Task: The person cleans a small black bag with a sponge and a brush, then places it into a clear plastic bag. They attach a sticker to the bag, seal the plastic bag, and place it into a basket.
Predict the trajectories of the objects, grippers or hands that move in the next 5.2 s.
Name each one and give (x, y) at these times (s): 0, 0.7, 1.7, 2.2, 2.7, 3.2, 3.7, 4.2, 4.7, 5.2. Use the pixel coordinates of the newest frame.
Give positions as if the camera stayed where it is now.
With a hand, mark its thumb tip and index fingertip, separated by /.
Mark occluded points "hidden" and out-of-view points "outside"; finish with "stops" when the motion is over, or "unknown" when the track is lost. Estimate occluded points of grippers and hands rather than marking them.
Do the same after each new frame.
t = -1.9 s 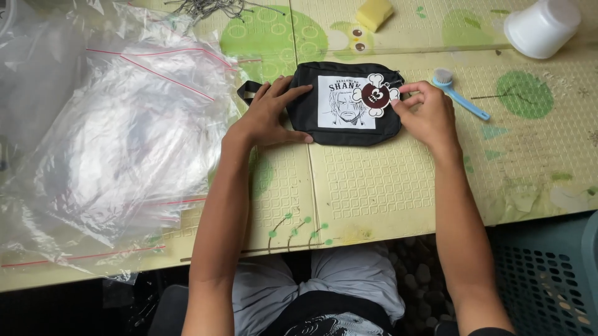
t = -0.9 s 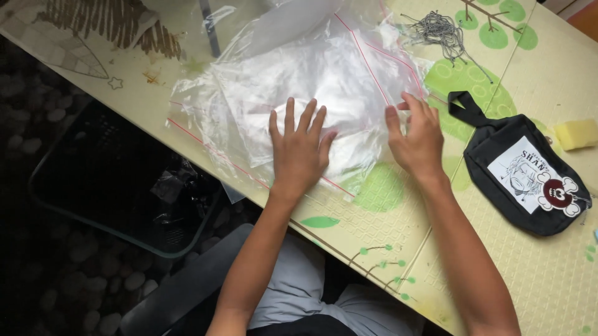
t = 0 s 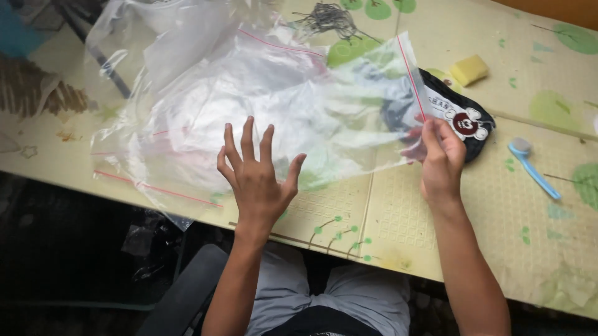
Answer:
clear zip bag with red seal: (341, 117) (391, 196) (406, 188) (408, 179) (406, 175) (414, 177) (424, 178) (429, 172) stops
left hand: (304, 155)/(272, 128) (395, 224)/(392, 184) (401, 181)/(382, 143) (372, 161)/(348, 133) (378, 164)/(354, 129) (376, 176)/(374, 153) (387, 178)/(379, 151) (391, 181)/(380, 149) stops
right hand: (430, 121)/(419, 117) (467, 201)/(484, 191) (476, 193)/(490, 182) (485, 170)/(495, 160) (484, 157)/(485, 155) (492, 156)/(514, 148) (436, 171)/(453, 151) (439, 170)/(483, 158) (461, 176)/(497, 164) (485, 123)/(496, 107)

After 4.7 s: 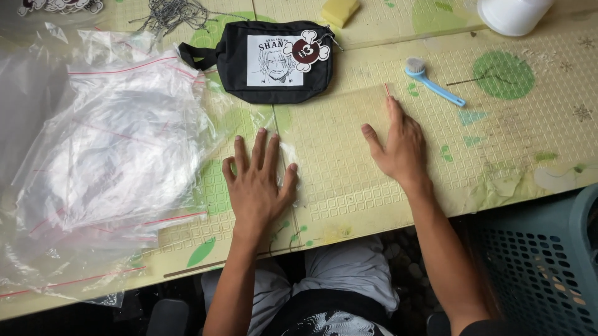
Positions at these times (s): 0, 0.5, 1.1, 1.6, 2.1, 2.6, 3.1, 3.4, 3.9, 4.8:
yellow sponge: (340, 10) (340, 10) (352, 3) (303, 157) (285, 157) (287, 153) (300, 153) (317, 145) (367, 123) (315, 123)
left hand: (293, 166)/(275, 137) (295, 166)/(272, 133) (287, 159)/(272, 133) (281, 166)/(273, 137) (273, 172)/(268, 143) (285, 181)/(272, 144) (299, 201)/(276, 156) stops
right hand: (362, 127)/(391, 100) (361, 66)/(366, 44) outside (304, 148)/(308, 123) (281, 172)/(274, 157) (287, 167)/(281, 152) (307, 165)/(296, 156) (328, 154)/(319, 148) (382, 130)/(372, 126) (319, 135)/(309, 118)

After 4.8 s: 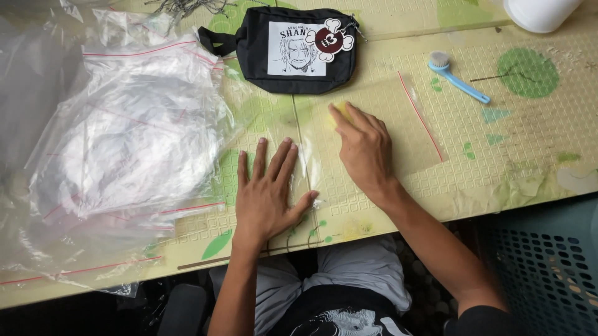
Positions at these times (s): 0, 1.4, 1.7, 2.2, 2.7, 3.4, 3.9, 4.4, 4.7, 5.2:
clear zip bag with red seal: (341, 138) (341, 138) (341, 138) (341, 138) (341, 138) (341, 138) (341, 138) (346, 150) (370, 151) (408, 110)
yellow sponge: (340, 114) (318, 132) (329, 123) (388, 90) (314, 115) (340, 155) (440, 118) (470, 147) (490, 153) (498, 169)
left hand: (318, 193)/(295, 147) (316, 194)/(294, 148) (316, 194)/(294, 148) (315, 193)/(293, 145) (318, 195)/(294, 148) (320, 193)/(295, 147) (324, 195)/(297, 146) (318, 221)/(328, 197) (309, 173)/(302, 165) (308, 143)/(291, 141)
right hand: (341, 126)/(331, 108) (310, 139)/(308, 127) (332, 131)/(325, 124) (393, 93)/(388, 83) (322, 119)/(315, 116) (349, 167)/(339, 163) (446, 122)/(439, 116) (478, 148)/(484, 138) (512, 167)/(520, 135) (476, 206)/(506, 208)

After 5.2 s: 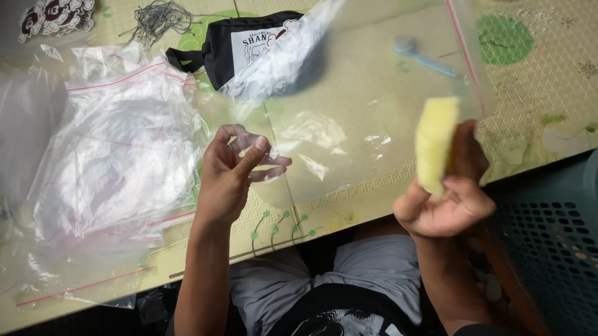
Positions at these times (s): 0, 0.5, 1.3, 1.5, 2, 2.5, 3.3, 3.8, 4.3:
black pouch with white printed patch: (260, 52) (260, 52) (260, 52) (260, 52) (260, 52) (260, 52) (312, 139) stops
skull and crossbones tag: (285, 37) (285, 37) (285, 37) (285, 37) (285, 37) (285, 37) (347, 116) (346, 120) (346, 124)
clear zip bag with red seal: (360, 98) (310, 138) stops
yellow sponge: (436, 142) (322, 148) (380, 104) (324, 107) (349, 87) (331, 27) (306, 147) (278, 126) (279, 160)
left hand: (265, 142)/(250, 143) (285, 148)/(228, 121) (312, 175)/(295, 139) (314, 175)/(284, 138) (313, 176)/(280, 141) (261, 105)/(245, 71) (287, 184)/(302, 174) (307, 208)/(299, 187) (303, 208)/(297, 187)
right hand: (422, 182)/(449, 180) (306, 185)/(326, 160) (391, 114)/(380, 101) (332, 121)/(318, 103) (361, 94)/(350, 85) (335, 35)/(332, 16) (323, 161)/(300, 149) (293, 135)/(280, 131) (289, 163)/(279, 162)

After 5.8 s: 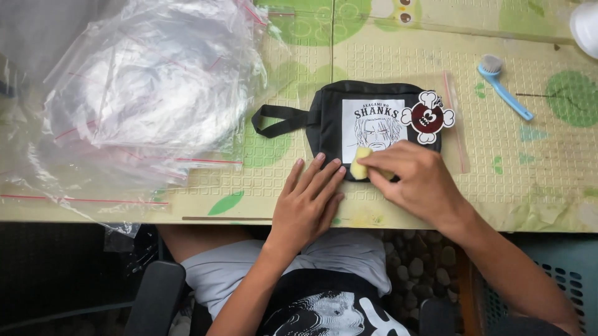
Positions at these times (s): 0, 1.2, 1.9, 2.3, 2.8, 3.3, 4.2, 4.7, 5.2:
black pouch with white printed patch: (374, 131) (369, 122) (375, 125) (373, 126) (374, 123) (414, 137) (367, 129) (367, 163) (366, 164)
skull and crossbones tag: (427, 118) (443, 85) (443, 80) (446, 89) (448, 89) hidden hidden hidden hidden
yellow sponge: (363, 163) (390, 95) (379, 108) (442, 153) (480, 155) (437, 193) (473, 100) (381, 143) (359, 170)
left hand: (342, 194)/(348, 169) (340, 194)/(351, 169) (340, 195)/(351, 170) (355, 198)/(351, 163) (361, 178)/(360, 146) (389, 84)/(376, 93) (323, 82)/(328, 101) (339, 110)/(330, 128) (341, 114)/(338, 129)
right hand: (368, 169)/(360, 165) (401, 107)/(391, 104) (387, 116)/(379, 94) (445, 165)/(449, 143) (479, 158)/(498, 146) (433, 206)/(460, 174) (475, 105)/(494, 79) (389, 153)/(387, 122) (362, 167)/(357, 151)

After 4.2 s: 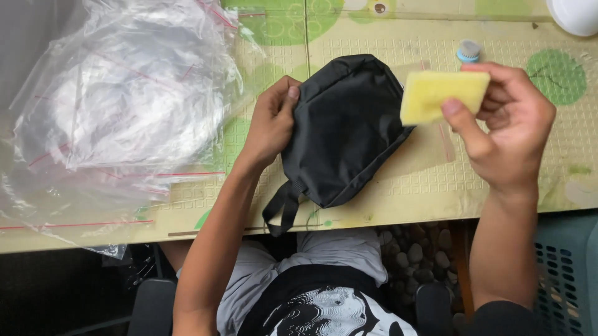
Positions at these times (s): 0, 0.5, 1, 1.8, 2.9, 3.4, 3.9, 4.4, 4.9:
black pouch with white printed patch: (346, 129) (350, 162) (349, 163) (353, 164) (354, 160) (324, 38) (294, 38) stops
skull and crossbones tag: hidden hidden hidden hidden (412, 133) (408, 34) (365, 3) (365, 3) hidden
yellow sponge: (443, 96) (358, 145) (341, 171) (423, 120) (487, 98) (498, 104) (487, 100) stops
small blue brush: (480, 73) (480, 73) (480, 73) (480, 73) (480, 73) (480, 73) (490, 68) (400, 152) (463, 145)
left hand: (297, 85)/(304, 104) (317, 111)/(310, 130) (319, 115)/(319, 130) (319, 114)/(327, 118) (314, 108)/(323, 118) (254, 15)/(268, 12) (243, 25)/outside (326, 179)/(324, 162) (321, 179)/(318, 156)
right hand: (448, 99)/(465, 71) (368, 152)/(363, 122) (345, 167)/(339, 151) (429, 123)/(427, 103) (477, 96)/(496, 96) (503, 105)/(514, 97) (467, 76)/(476, 65) (396, 156)/(390, 163) (462, 150)/(462, 139)

